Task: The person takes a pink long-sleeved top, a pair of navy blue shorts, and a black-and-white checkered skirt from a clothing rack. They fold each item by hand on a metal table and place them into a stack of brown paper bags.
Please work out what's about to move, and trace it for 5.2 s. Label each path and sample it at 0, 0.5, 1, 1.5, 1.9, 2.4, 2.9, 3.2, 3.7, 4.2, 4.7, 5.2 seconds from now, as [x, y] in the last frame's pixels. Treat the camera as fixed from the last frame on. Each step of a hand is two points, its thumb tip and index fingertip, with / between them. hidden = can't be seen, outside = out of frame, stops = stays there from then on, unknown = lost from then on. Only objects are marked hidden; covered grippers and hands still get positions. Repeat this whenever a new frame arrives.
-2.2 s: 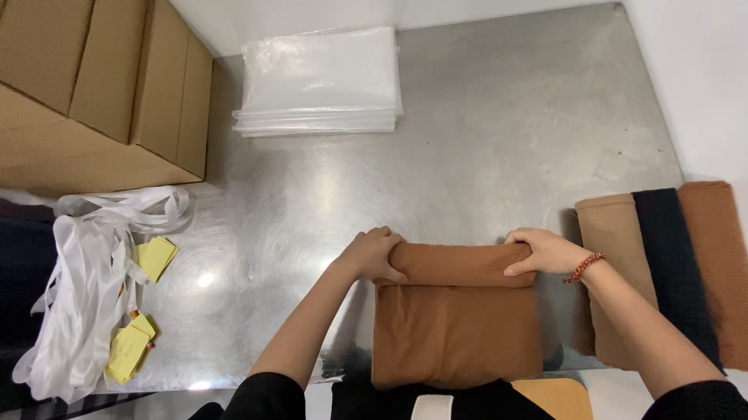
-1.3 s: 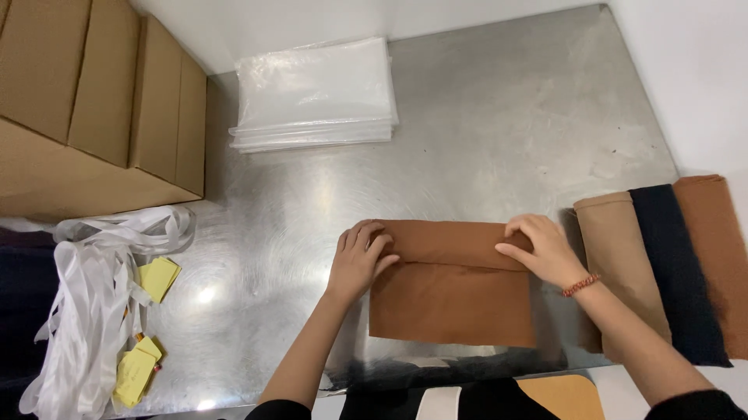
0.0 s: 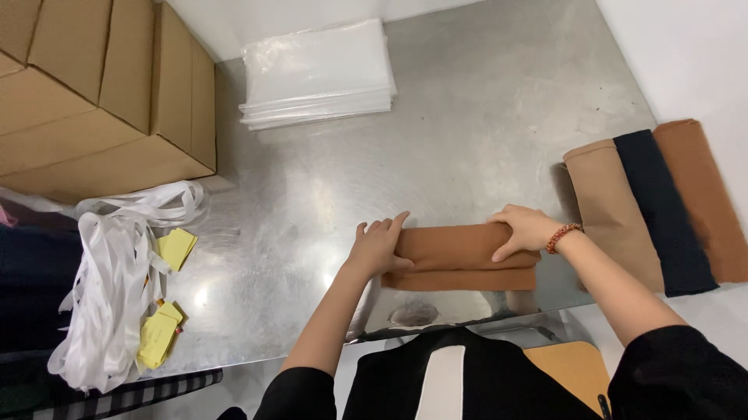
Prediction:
rust-brown garment: [459, 255] [446, 254] [436, 270] [476, 261] [580, 214] [721, 184] [729, 189] outside hidden hidden hidden hidden
left hand: [414, 270]/[406, 216] [398, 270]/[401, 239] [394, 289]/[378, 247] [483, 267]/[461, 262] [587, 208]/[543, 213] [734, 191]/[669, 176] [697, 201]/[685, 183] [600, 193]/[599, 184] [362, 253]/[366, 246] outside outside outside
right hand: [491, 266]/[490, 227] [479, 280]/[492, 247] [475, 304]/[493, 272] [504, 302]/[519, 278] [599, 268]/[615, 244] [740, 235]/outside [730, 232]/outside [687, 206]/[729, 167] [430, 233]/[420, 211] outside outside outside

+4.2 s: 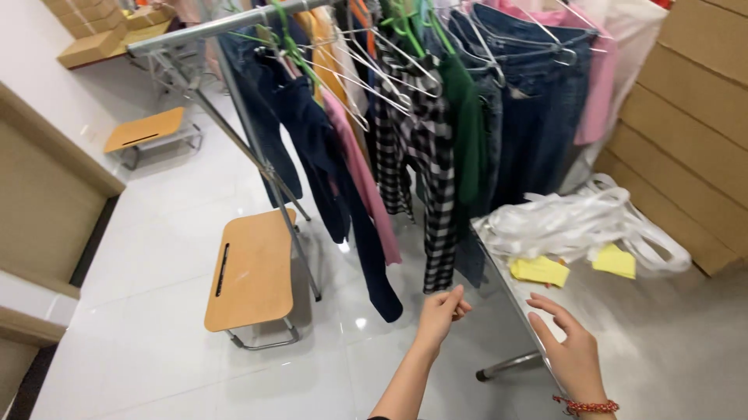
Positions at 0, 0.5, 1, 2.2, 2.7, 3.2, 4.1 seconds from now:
pink long-sleeved top: [365, 181] [365, 181] [350, 169] [358, 178] [362, 190] [390, 224] [450, 254]
left hand: [461, 285]/[469, 310] [367, 155]/[356, 142] [339, 99]/[319, 91] [343, 131]/[339, 124] [350, 135]/[342, 134] [357, 165]/[350, 167] [364, 253]/[382, 224]
right hand: [533, 317]/[526, 305] [397, 207]/[392, 191] [362, 144]/[355, 126] [345, 132]/[345, 114] [361, 140]/[358, 136] [366, 158]/[367, 142] [416, 138]/[414, 153]

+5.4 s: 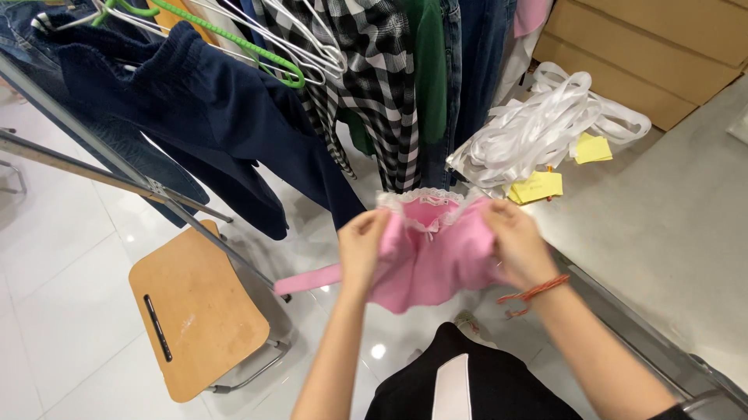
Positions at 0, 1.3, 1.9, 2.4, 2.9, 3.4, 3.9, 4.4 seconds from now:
pink long-sleeved top: [430, 257] [441, 271] [457, 244] [488, 220] [579, 232] outside outside outside
left hand: [390, 214]/[389, 213] [437, 246]/[459, 224] [434, 215]/[421, 198] [466, 240]/[462, 223] [474, 275]/[471, 275] [554, 292]/[554, 291] [687, 378]/[679, 374] outside
right hand: [489, 214]/[487, 209] [457, 242]/[439, 188] [460, 195]/[469, 192] [490, 173]/[495, 168] [658, 176]/[672, 188] outside unknown

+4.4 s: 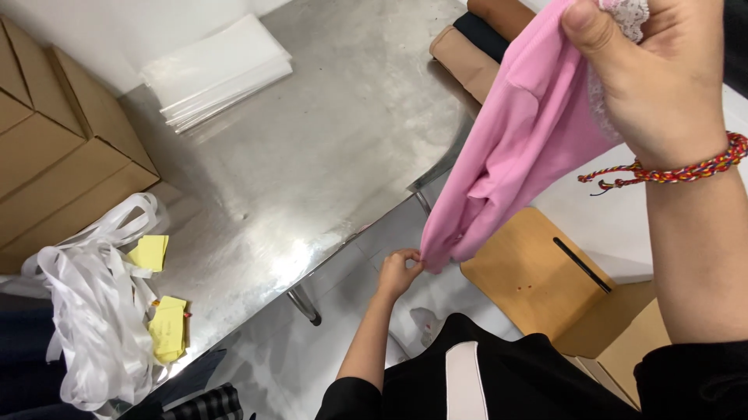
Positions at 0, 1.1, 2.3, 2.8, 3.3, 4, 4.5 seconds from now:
pink long-sleeved top: [520, 134] [408, 160] [366, 60] [356, 55] [362, 54] [333, 40] [373, 58]
left hand: [422, 264]/[421, 264] [164, 257]/[175, 258] [226, 153]/[223, 162] [252, 137]/[256, 152] [248, 179]/[245, 193] [266, 117]/[273, 112] [348, 84]/[321, 73]
right hand: [570, 1]/outside [484, 72]/[493, 67] outside [335, 19]/[345, 20] [305, 48]/[301, 46] [297, 91]/[291, 94] [383, 12]/[373, 19]

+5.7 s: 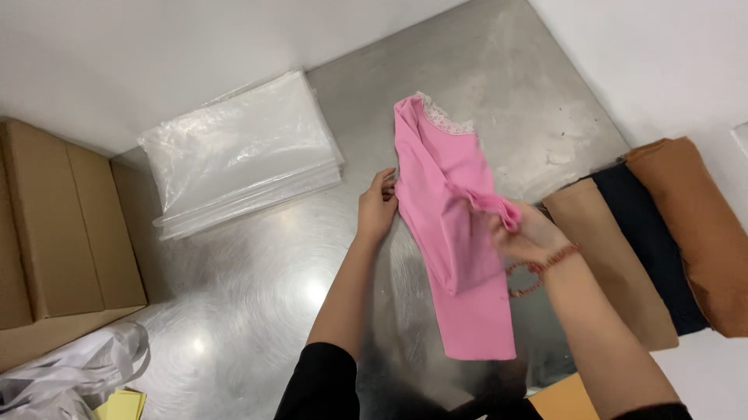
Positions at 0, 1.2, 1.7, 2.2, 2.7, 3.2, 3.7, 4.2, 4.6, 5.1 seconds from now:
pink long-sleeved top: [453, 228] [455, 201] [464, 230] [463, 239] [467, 256] [468, 258] [469, 282] [468, 280] [478, 303] [477, 328]
left hand: [399, 193]/[393, 171] [415, 122]/[416, 106] [417, 175]/[406, 172] [419, 181]/[418, 147] [409, 219]/[412, 208] [423, 209]/[410, 163] [413, 270]/[417, 261] [427, 249]/[430, 227] [429, 286]/[420, 273] [431, 340]/[431, 336]
right hand: [494, 198]/[481, 200] [485, 144]/[491, 138] [496, 151]/[492, 146] [477, 169]/[484, 151] [503, 203]/[492, 203] [481, 207]/[481, 174] [502, 257]/[490, 258] [473, 254]/[475, 223] [506, 271]/[517, 269] [516, 326]/[523, 333]

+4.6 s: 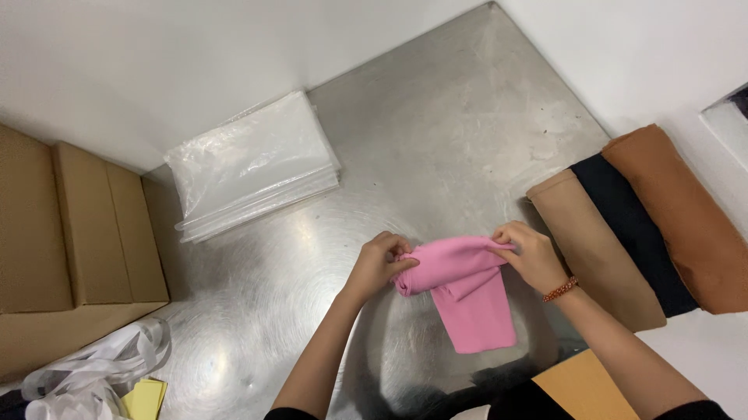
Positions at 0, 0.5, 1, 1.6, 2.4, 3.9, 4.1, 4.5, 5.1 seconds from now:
pink long-sleeved top: [463, 280] [462, 302] [467, 317] [462, 321] [460, 335] [513, 358] [538, 341] [666, 233] [643, 237]
left hand: [416, 265]/[408, 254] [419, 314]/[420, 311] [433, 309]/[423, 304] [434, 321]/[424, 321] [443, 313]/[439, 315] [507, 330]/[467, 283] [530, 299]/[496, 269] [682, 208]/[593, 175] [619, 198]/[588, 191]
right hand: [490, 251]/[499, 249] [499, 300]/[506, 306] [474, 310]/[480, 270] [476, 324]/[475, 296] [457, 365]/[475, 312] [507, 405]/[535, 348] [539, 384]/[565, 326] [677, 279]/[726, 229] [676, 311]/[693, 252]

